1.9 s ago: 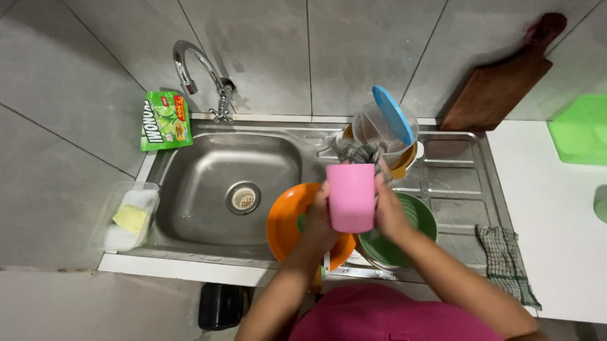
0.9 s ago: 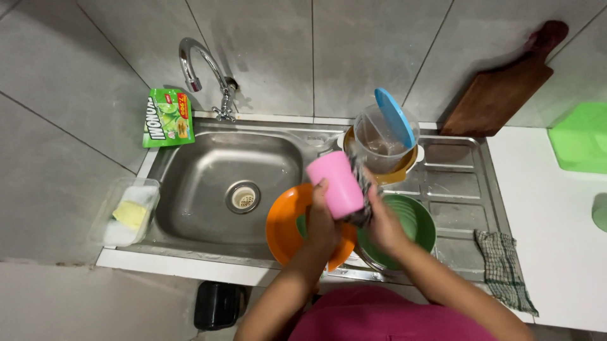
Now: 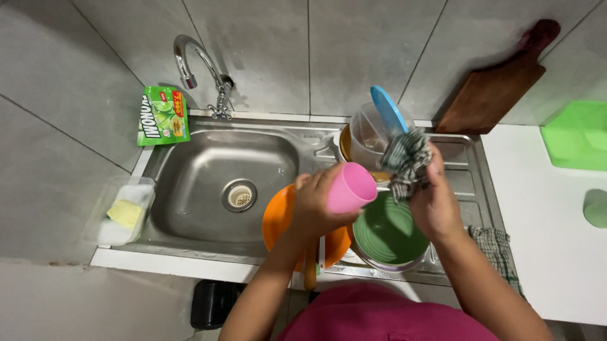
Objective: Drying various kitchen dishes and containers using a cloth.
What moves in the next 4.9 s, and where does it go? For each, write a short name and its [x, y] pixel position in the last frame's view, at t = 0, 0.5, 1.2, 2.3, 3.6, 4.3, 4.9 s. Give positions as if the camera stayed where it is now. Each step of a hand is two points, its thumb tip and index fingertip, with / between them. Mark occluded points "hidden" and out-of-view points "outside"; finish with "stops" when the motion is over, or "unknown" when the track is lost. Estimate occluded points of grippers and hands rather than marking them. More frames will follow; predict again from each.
pink plastic cup: [351, 188] [338, 201] [363, 203] [369, 221] outside outside outside
checkered drying cloth: [406, 163] [367, 195] [386, 197] [402, 185] outside outside outside
stacked green and purple cups: [597, 210] [597, 210] [597, 210] [597, 210] [597, 210] [597, 210] outside
left hand: [361, 213]/[340, 163] [345, 228]/[349, 177] [358, 225]/[373, 180] [358, 209]/[367, 200] outside [533, 212]/[527, 212] outside
right hand: [428, 161]/[410, 139] [378, 229]/[359, 203] [376, 244]/[360, 211] [383, 192]/[399, 156] outside outside outside

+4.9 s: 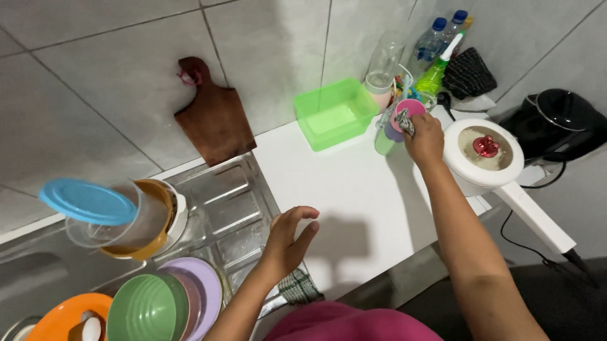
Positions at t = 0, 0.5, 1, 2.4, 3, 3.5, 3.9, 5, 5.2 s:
pink plastic cup: [407, 114] [396, 100] stops
checkered drying cloth: [404, 122] [394, 106] [416, 104] [185, 234] outside outside outside [168, 237] [190, 207]
round blue lid: [87, 202] [87, 202] [87, 202] outside outside outside outside [79, 297] [84, 293]
stacked green and purple cups: [390, 136] [381, 126] stops
left hand: [315, 225]/[313, 215] [312, 217]/[310, 208] [303, 220]/[300, 212] outside outside outside outside [54, 311]/[73, 280] [81, 302]/[114, 275]
right hand: [405, 132]/[410, 124] [394, 116]/[399, 105] [404, 111]/[424, 94] [174, 227]/[182, 203] outside outside outside [145, 252]/[147, 242] [186, 204]/[188, 200]

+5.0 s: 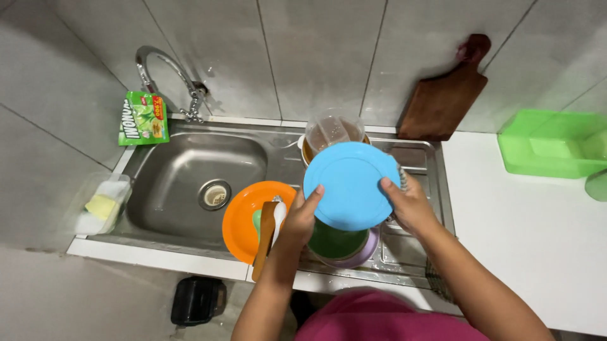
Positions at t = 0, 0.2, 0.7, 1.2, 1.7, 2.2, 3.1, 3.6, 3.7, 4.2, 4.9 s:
checkered drying cloth: [402, 178] [417, 163] [377, 202] [389, 219] [522, 221] [586, 177] [463, 174] [438, 179] [426, 175] [328, 128] [322, 166]
round blue lid: [352, 186] [357, 185] [375, 182] [404, 191] [469, 228] [581, 157] [564, 153] stops
clear rectangular container: [334, 132] [334, 132] [334, 132] [334, 132] [334, 132] [334, 132] [337, 138] [323, 114] [310, 112] [307, 147] [321, 156]
left hand: [318, 185]/[321, 171] [330, 190]/[341, 183] [342, 180]/[361, 179] [363, 185]/[381, 188] [404, 196]/[419, 203] [409, 192]/[417, 189] [317, 140]/[335, 120] [294, 108]/[302, 92] [274, 118]/[279, 98] [296, 183]/[283, 158] [299, 173]/[291, 163]
right hand: [385, 180]/[375, 172] [425, 159]/[410, 157] [375, 216]/[376, 189] [388, 230]/[393, 203] [502, 224]/[494, 217] [603, 161]/outside [458, 165]/[461, 164] [431, 171]/[435, 167] [423, 167]/[432, 158] [325, 135]/[329, 112] [332, 173]/[327, 159]

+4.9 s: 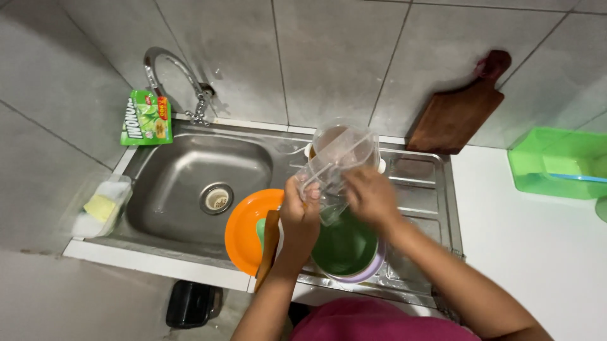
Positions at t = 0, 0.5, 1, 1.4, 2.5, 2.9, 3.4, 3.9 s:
checkered drying cloth: [337, 182] [362, 177] [331, 196] [339, 186] [481, 177] [450, 185] [464, 182] [462, 185]
clear rectangular container: [338, 172] [344, 186] [362, 174] [364, 179] [410, 212] [427, 224] [437, 226] [438, 233]
left hand: [315, 189]/[306, 178] [319, 194]/[316, 189] [340, 199]/[329, 194] [343, 195]/[334, 191] [389, 194]/[391, 202] [429, 213]/[427, 223] [453, 215]/[460, 213] [440, 215]/[444, 221]
right hand: [347, 190]/[343, 175] [373, 191]/[369, 177] [341, 204]/[337, 183] [353, 192]/[348, 174] [496, 170]/[484, 156] [472, 201]/[450, 182] [480, 196]/[459, 183] [463, 206]/[455, 188]

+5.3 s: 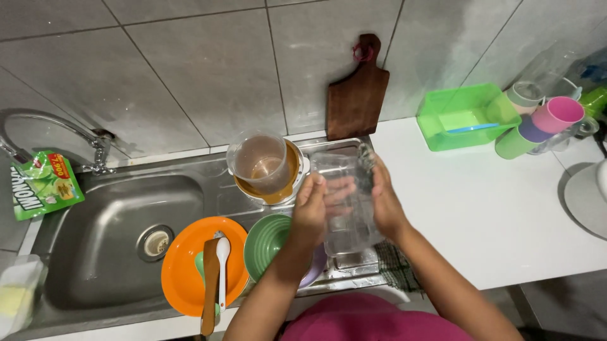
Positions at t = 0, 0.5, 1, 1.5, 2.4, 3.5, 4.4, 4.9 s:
checkered drying cloth: [365, 163] [360, 162] [371, 167] [384, 194] [356, 197] [367, 186] [388, 215] [464, 199]
clear rectangular container: [343, 199] [346, 207] [345, 204] [355, 189] [339, 212] [345, 210] [338, 180] [412, 166]
left hand: [320, 177]/[328, 183] [327, 186]/[337, 195] [311, 182]/[319, 194] [304, 168]/[314, 164] [326, 194]/[342, 184] [336, 202]/[335, 173] [317, 182]/[325, 159] [398, 172]/[379, 155]
right hand: [379, 181]/[372, 156] [374, 191]/[362, 160] [369, 186]/[366, 168] [388, 179]/[377, 175] [364, 189]/[362, 180] [356, 190]/[380, 158] [384, 211]/[390, 186] [456, 194]/[455, 186]

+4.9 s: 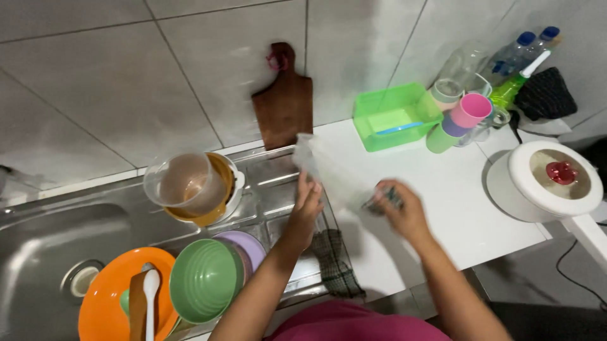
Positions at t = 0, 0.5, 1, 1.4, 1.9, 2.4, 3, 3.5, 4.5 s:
checkered drying cloth: [385, 200] [360, 153] [342, 119] [279, 249] [275, 268] [261, 208] [268, 206] [358, 226] [343, 223]
clear rectangular container: [334, 173] [397, 113] [389, 115] stops
green ribbed bowl: [205, 279] [205, 279] [205, 279] [205, 279] [209, 263] [188, 257] [197, 251] [313, 215] [271, 210]
stack of pink bowls and purple and yellow plates: [244, 256] [244, 256] [244, 256] [244, 256] [228, 279] [193, 214] [197, 202] [291, 191] [304, 233]
left hand: [315, 184]/[302, 166] [308, 200]/[314, 197] [251, 253]/[252, 241] [114, 311]/[110, 303] [184, 294]/[175, 274] [168, 263]/[154, 241] [163, 254]/[149, 230] [275, 217]/[278, 194] [241, 233]/[231, 213]
right hand: [377, 197]/[377, 188] [421, 96]/[422, 93] [337, 116]/[339, 106] [265, 245]/[265, 241] [262, 258]/[271, 249] [252, 212]/[261, 201] [257, 203]/[262, 194] [346, 222]/[353, 219] [334, 227]/[340, 214]

